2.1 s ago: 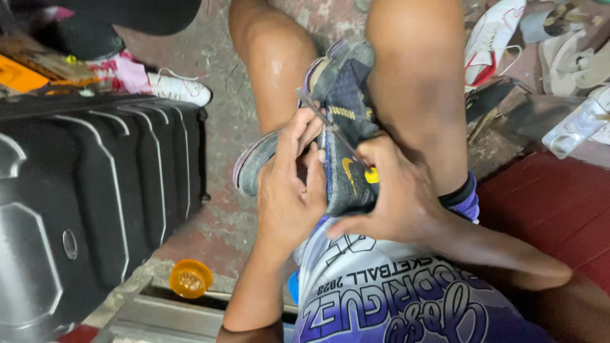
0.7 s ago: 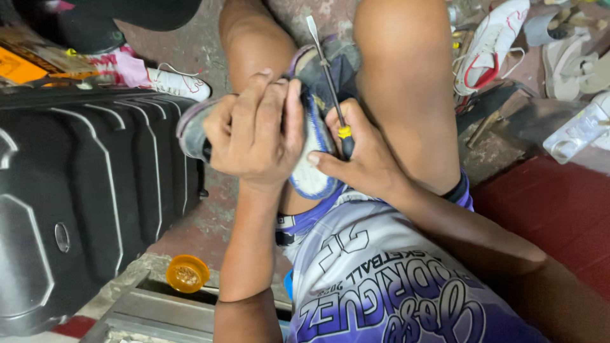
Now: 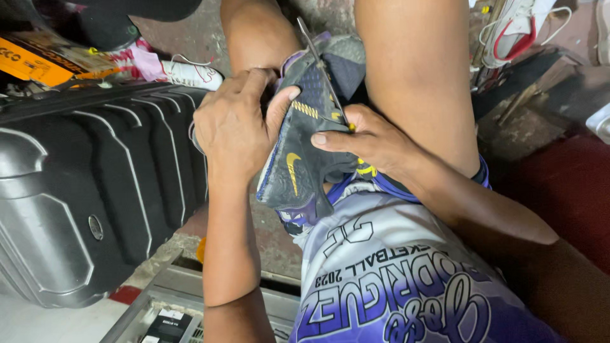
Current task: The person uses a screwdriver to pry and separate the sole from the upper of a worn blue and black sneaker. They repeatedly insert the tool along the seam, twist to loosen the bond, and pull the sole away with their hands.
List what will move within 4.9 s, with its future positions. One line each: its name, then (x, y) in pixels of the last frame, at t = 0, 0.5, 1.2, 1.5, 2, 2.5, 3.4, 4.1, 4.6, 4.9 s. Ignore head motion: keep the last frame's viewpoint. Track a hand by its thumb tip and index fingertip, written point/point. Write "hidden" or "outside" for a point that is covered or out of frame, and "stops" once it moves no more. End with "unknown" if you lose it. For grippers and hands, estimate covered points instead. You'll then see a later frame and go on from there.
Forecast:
blue and black sneaker: (307, 131) (312, 131) (320, 128) (324, 134) (317, 132) (319, 119) (329, 154) (367, 89) (375, 98) (380, 100)
yellow and black screwdriver: (337, 100) (336, 104) (361, 112) (362, 114) (350, 115) (359, 112) (369, 108) (418, 156) (413, 84) (423, 95)
left hand: (300, 92)/(270, 82) (293, 80)/(272, 86) (280, 28)/(271, 51) (330, 80)/(286, 72) (304, 33)/(284, 61) (299, 16)/(287, 41) (283, 195)/(289, 178) (328, 74)/(347, 75) (368, 95)/(356, 97) (348, 87)/(366, 93)
right hand: (319, 144)/(309, 138) (325, 151)/(311, 146) (337, 155)/(334, 154) (338, 148)/(323, 139) (332, 150)/(329, 152) (336, 145)/(337, 147) (356, 137)/(331, 133) (433, 111)/(401, 131) (374, 108)/(397, 93) (380, 117)/(373, 110)

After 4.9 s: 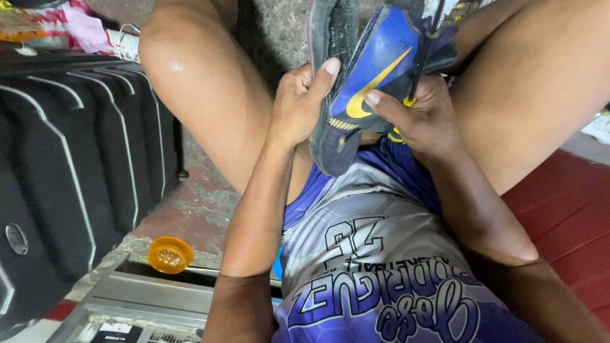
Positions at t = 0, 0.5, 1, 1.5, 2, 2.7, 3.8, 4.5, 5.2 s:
blue and black sneaker: (370, 81) (377, 81) (382, 68) (378, 50) (366, 56) (291, 39) (312, 46) (344, 50) (345, 71)
yellow and black screwdriver: (417, 76) (434, 78) (446, 81) (452, 76) (422, 101) (359, 158) (363, 35) (381, 12) (410, 17)
left hand: (335, 65)/(352, 73) (355, 51)/(325, 76) (336, 116)/(324, 57) (272, 97)/(261, 102) (341, 75)/(357, 74) (308, 46)/(275, 18) (312, 80)/(284, 16) (321, 95)/(313, 17) (370, 127)/(301, 30)
right hand: (370, 99)/(363, 91) (388, 91)/(380, 80) (417, 64)/(410, 57) (434, 51)/(423, 48) (392, 92)/(372, 87) (350, 158)/(341, 160) (346, 28)/(350, 35) (363, 40)/(387, 12) (393, 25)/(389, 16)

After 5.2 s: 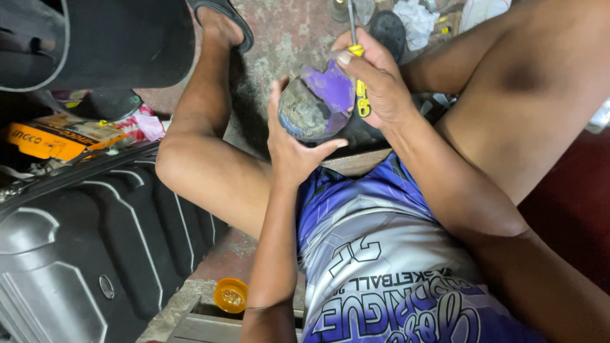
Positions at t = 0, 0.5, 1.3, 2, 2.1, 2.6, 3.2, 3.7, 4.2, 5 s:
blue and black sneaker: (315, 103) (299, 113) (299, 128) (305, 112) (307, 113) (305, 117) (311, 101) (319, 87) (324, 89) (326, 89)
yellow and black screwdriver: (356, 48) (346, 55) (316, 86) (322, 93) (321, 95) (318, 99) (333, 83) (338, 103) (346, 100) (348, 91)
left hand: (350, 143)/(274, 80) (318, 147)/(280, 91) (247, 71)/(289, 85) (343, 144)/(281, 90) (335, 150)/(282, 98) (317, 129)/(282, 96) (308, 99)/(287, 74) (320, 81)/(296, 69) (329, 84)/(305, 81) (333, 87)/(316, 86)
right hand: (341, 58)/(339, 52) (331, 61)/(327, 58) (311, 129)/(312, 93) (318, 112)/(313, 77) (319, 114)/(313, 77) (317, 126)/(309, 86) (324, 91)/(328, 71) (341, 112)/(338, 96) (348, 103)/(344, 92) (351, 103)/(349, 96)

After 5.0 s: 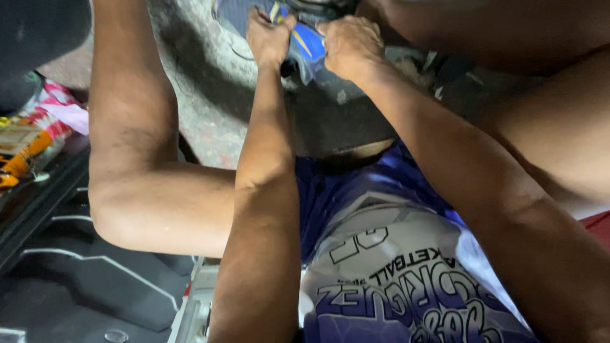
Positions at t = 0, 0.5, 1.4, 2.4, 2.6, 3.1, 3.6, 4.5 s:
blue and black sneaker: (284, 24) (281, 29) (286, 42) (281, 37) (280, 31) (276, 34) (282, 35) (278, 30)
yellow and black screwdriver: (319, 32) (330, 31) (318, 52) (326, 60) (325, 57) (320, 54) (327, 79) (320, 42)
left hand: (292, 18)/(268, 21) (287, 21)/(257, 19) (291, 29)/(261, 24) (291, 30)/(243, 23) (285, 26)/(248, 17) (285, 30)/(262, 24) (291, 33)/(268, 28) (295, 31)/(243, 10)
right hand: (328, 50)/(322, 38) (340, 58)/(339, 43) (328, 62)/(317, 45) (327, 62)/(320, 48) (326, 58)/(318, 40) (322, 61)/(315, 39) (310, 53)/(309, 41) (327, 50)/(316, 41)

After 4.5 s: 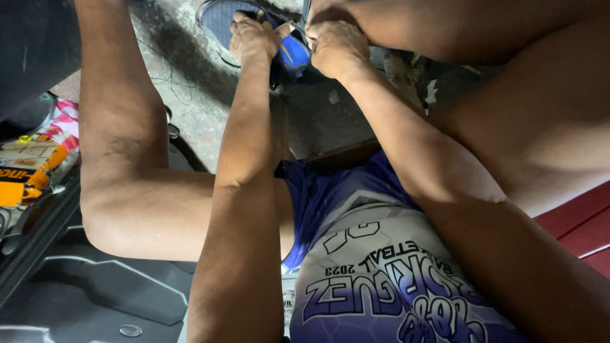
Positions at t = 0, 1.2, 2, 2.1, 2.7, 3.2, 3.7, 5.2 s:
blue and black sneaker: (270, 29) (265, 42) (263, 32) (265, 34) (266, 31) (267, 28) stops
yellow and black screwdriver: (311, 40) (294, 69) (295, 64) (296, 64) (292, 61) (293, 51) (302, 41) (304, 56)
left hand: (287, 28)/(232, 14) (274, 43)/(252, 30) (273, 26)/(247, 19) (274, 27)/(249, 20) (274, 22)/(250, 15) (274, 20)/(253, 15) (278, 26)/(255, 21) (276, 15)/(254, 15)
right hand: (317, 49)/(307, 39) (297, 72)/(293, 58) (297, 71)/(292, 44) (300, 72)/(294, 43) (294, 67)/(291, 32) (301, 60)/(294, 27) (296, 31)/(292, 6) (300, 50)/(292, 32)

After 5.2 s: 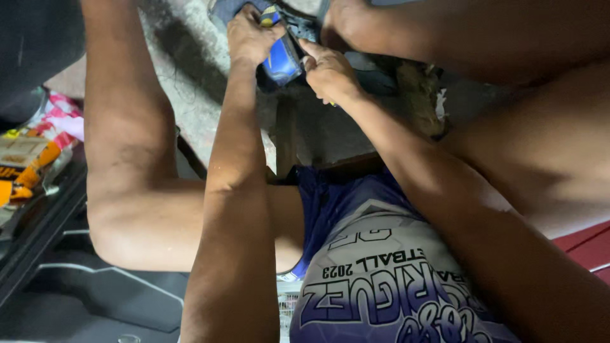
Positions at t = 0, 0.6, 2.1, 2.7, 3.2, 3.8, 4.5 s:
yellow and black screwdriver: (310, 65) (314, 50) (313, 58) (313, 58) (310, 50) (307, 59) (309, 62)
right hand: (306, 59)/(298, 41) (307, 34)/(311, 54) (301, 38)/(305, 63) (311, 52)/(302, 33) (294, 37)/(305, 71) (308, 54)/(295, 33) (305, 53)/(296, 37)

